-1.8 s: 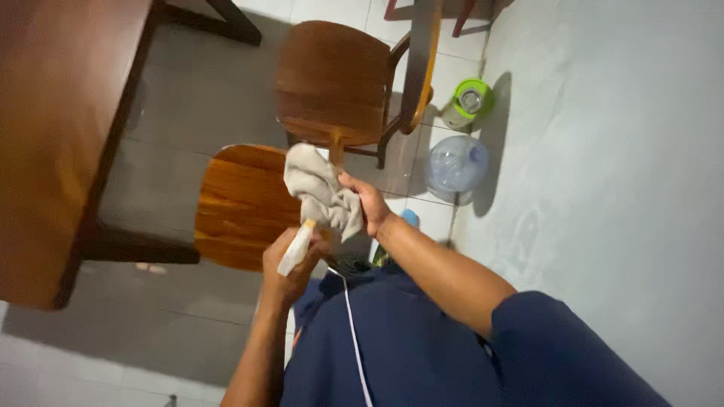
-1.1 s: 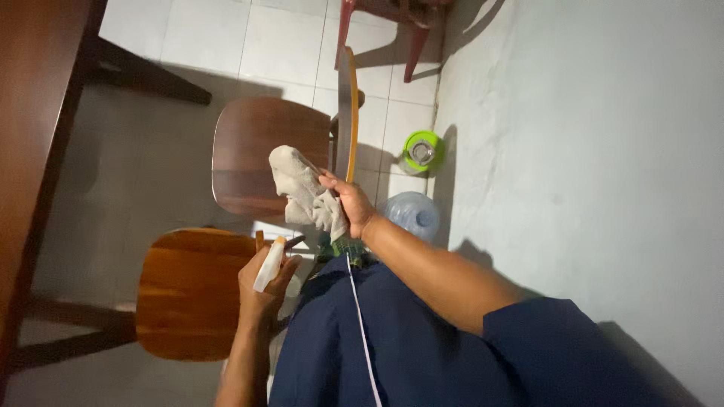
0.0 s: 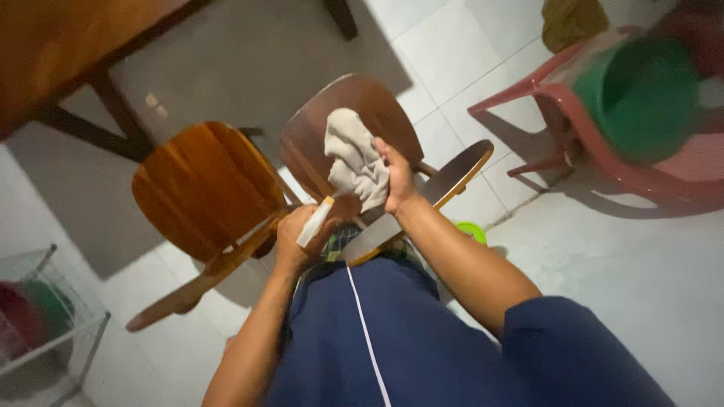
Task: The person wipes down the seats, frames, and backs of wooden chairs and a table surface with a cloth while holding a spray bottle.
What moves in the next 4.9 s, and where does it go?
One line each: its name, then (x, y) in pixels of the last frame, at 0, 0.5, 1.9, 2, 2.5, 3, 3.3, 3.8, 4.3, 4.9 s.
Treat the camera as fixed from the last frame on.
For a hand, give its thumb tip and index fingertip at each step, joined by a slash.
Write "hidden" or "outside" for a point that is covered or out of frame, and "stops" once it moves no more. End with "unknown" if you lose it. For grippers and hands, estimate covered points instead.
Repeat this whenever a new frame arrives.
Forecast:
light grey cleaning cloth: (356, 158) (349, 180) (368, 234) (387, 215) (378, 224) (359, 240) (340, 246) (353, 232) (376, 207) (371, 220)
clear spray bottle with yellow nozzle: (316, 224) (317, 237) (270, 285) (269, 284) (257, 293) (257, 294) (267, 290) (274, 280) (289, 268) (296, 264)
left hand: (340, 222)/(326, 218) (341, 235)/(327, 231) (294, 271)/(288, 270) (292, 270)/(285, 269) (279, 277)/(272, 275) (281, 278)/(273, 275) (291, 274)/(284, 270) (298, 265)/(291, 263) (313, 254)/(304, 250) (320, 249)/(312, 245)
right hand: (380, 137)/(352, 142) (373, 159)/(345, 160) (378, 238)/(377, 230) (382, 222)/(386, 214) (383, 225)/(373, 227) (371, 244)/(363, 243) (341, 258)/(335, 255) (354, 242)/(349, 239) (376, 222)/(369, 219) (376, 230)/(369, 225)

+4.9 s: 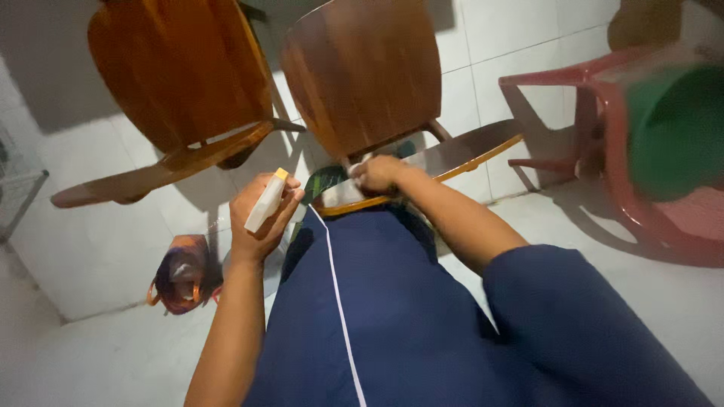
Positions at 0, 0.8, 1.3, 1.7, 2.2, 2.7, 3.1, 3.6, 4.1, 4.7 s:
light grey cleaning cloth: (361, 173) (426, 153) (429, 163) (397, 167) (401, 154) (418, 144) (514, 133) (496, 134) (477, 135) (450, 140)
clear spray bottle with yellow nozzle: (266, 202) (277, 195) (299, 187) (307, 176) (324, 164) (328, 170) (330, 173) (337, 170) (334, 171) (298, 185)
left hand: (298, 193)/(291, 185) (311, 184)/(302, 177) (333, 176)/(325, 169) (342, 168)/(335, 160) (361, 155)/(352, 146) (364, 162)/(355, 156) (366, 166)/(358, 158) (373, 166)/(368, 158) (371, 166)/(365, 158) (337, 177)/(329, 169)
right hand: (363, 186)/(357, 177) (426, 164)/(420, 158) (431, 176)/(425, 168) (403, 178)/(398, 172) (402, 171)/(400, 168) (416, 162)/(416, 155) (458, 137)/(464, 138) (477, 140)/(472, 137) (473, 140)/(469, 135) (458, 158)/(450, 151)

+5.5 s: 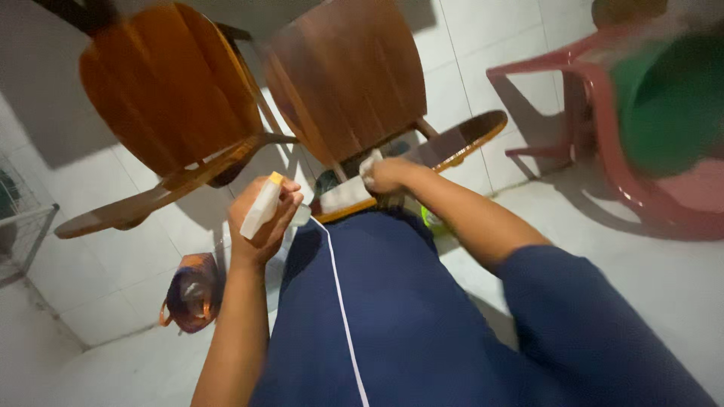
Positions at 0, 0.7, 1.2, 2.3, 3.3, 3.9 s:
light grey cleaning cloth: (371, 168) (403, 155) (385, 178) (338, 193) (309, 192) (311, 204)
clear spray bottle with yellow nozzle: (261, 208) (243, 219) (249, 216) (230, 239) (192, 258) (201, 253)
left hand: (300, 197)/(291, 188) (280, 205)/(272, 198) (286, 204)/(277, 196) (267, 226)/(259, 218) (230, 248)/(221, 240) (238, 244)/(230, 235)
right hand: (372, 183)/(371, 177) (399, 173)/(394, 163) (389, 191)/(375, 185) (349, 208)/(336, 202) (314, 205)/(310, 198) (322, 221)/(311, 212)

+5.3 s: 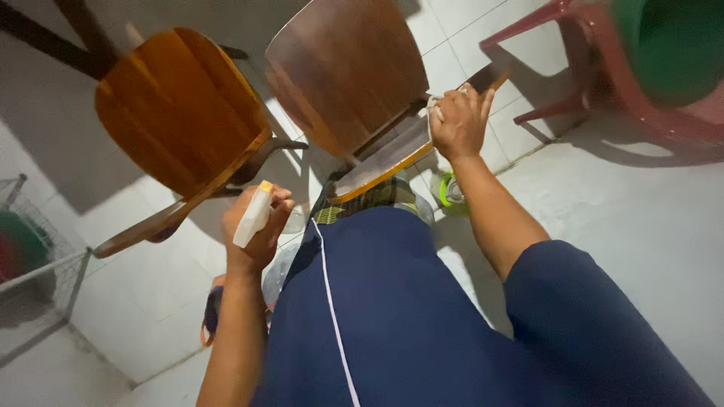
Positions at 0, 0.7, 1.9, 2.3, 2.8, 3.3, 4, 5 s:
light grey cleaning cloth: (436, 113) (444, 106) (491, 58) (462, 78) (420, 131) (433, 117) (449, 123) (395, 143)
clear spray bottle with yellow nozzle: (253, 216) (278, 196) (288, 153) (319, 145) (310, 203) (310, 202) (310, 213) (318, 223)
left hand: (290, 202)/(282, 195) (314, 187)/(308, 178) (322, 138)/(313, 132) (351, 128)/(342, 121) (334, 172)/(322, 169) (333, 170)/(321, 168) (332, 182)/(320, 182) (339, 191)/(321, 194)
right hand: (430, 108)/(437, 104) (437, 107)/(440, 104) (482, 63)/(499, 32) (469, 76)/(477, 50) (426, 141)/(418, 132) (427, 120)/(432, 117) (446, 121)/(435, 117) (387, 145)/(377, 140)

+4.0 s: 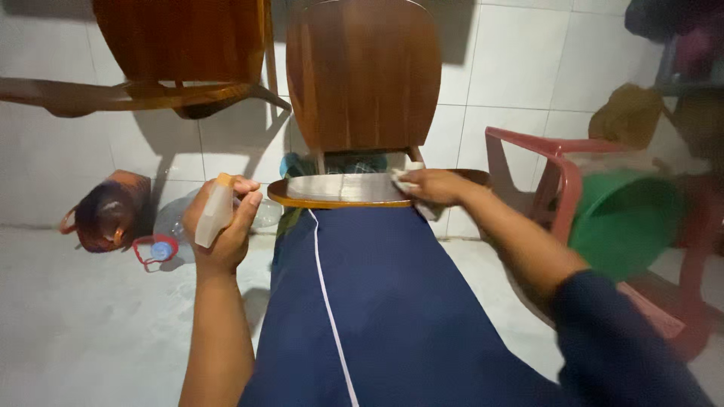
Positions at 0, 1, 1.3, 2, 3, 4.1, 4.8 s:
light grey cleaning cloth: (409, 190) (356, 174) (389, 179) (336, 172) (342, 176) (348, 172) (338, 171)
clear spray bottle with yellow nozzle: (215, 213) (219, 224) (204, 242) (199, 244) (197, 257) (205, 246) (230, 234)
left hand: (257, 194)/(245, 188) (259, 206)/(240, 199) (244, 221)/(226, 214) (237, 221)/(220, 214) (232, 230)/(214, 227) (242, 219)/(226, 215) (265, 211)/(249, 206)
right hand: (407, 187)/(402, 176) (348, 173)/(343, 160) (372, 180)/(365, 176) (322, 169)/(316, 155) (329, 173)/(318, 165) (342, 173)/(327, 161) (325, 173)/(312, 153)

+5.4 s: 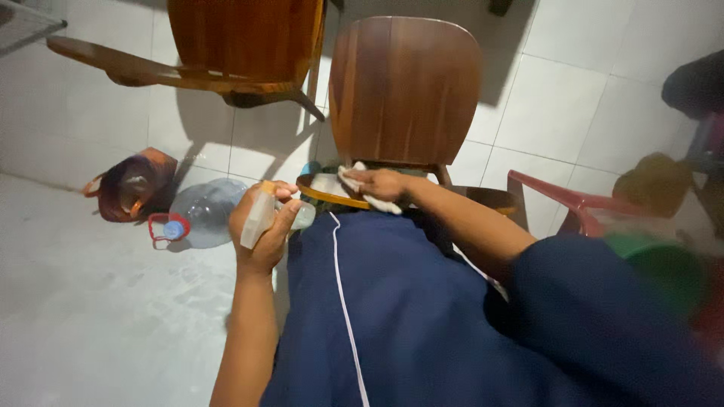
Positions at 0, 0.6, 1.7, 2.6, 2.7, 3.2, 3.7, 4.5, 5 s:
light grey cleaning cloth: (365, 189) (368, 187) (394, 196) (413, 188) (404, 197) (416, 193) (445, 196) (398, 202) (368, 185)
clear spray bottle with yellow nozzle: (259, 217) (262, 216) (273, 214) (270, 210) (276, 209) (284, 204) (282, 206) (256, 225) (234, 224)
left hand: (298, 205)/(285, 195) (302, 203)/(290, 195) (314, 199)/(302, 191) (315, 198)/(302, 189) (316, 196)/(307, 188) (326, 193)/(312, 184) (323, 193)/(312, 185) (298, 208)/(283, 200) (274, 206)/(261, 200)
right hand: (357, 190)/(343, 171) (362, 193)/(347, 173) (389, 200)/(374, 185) (402, 188)/(393, 177) (394, 194)/(382, 181) (406, 191)/(400, 180) (429, 189)/(424, 184) (394, 208)/(380, 193) (359, 183)/(348, 172)

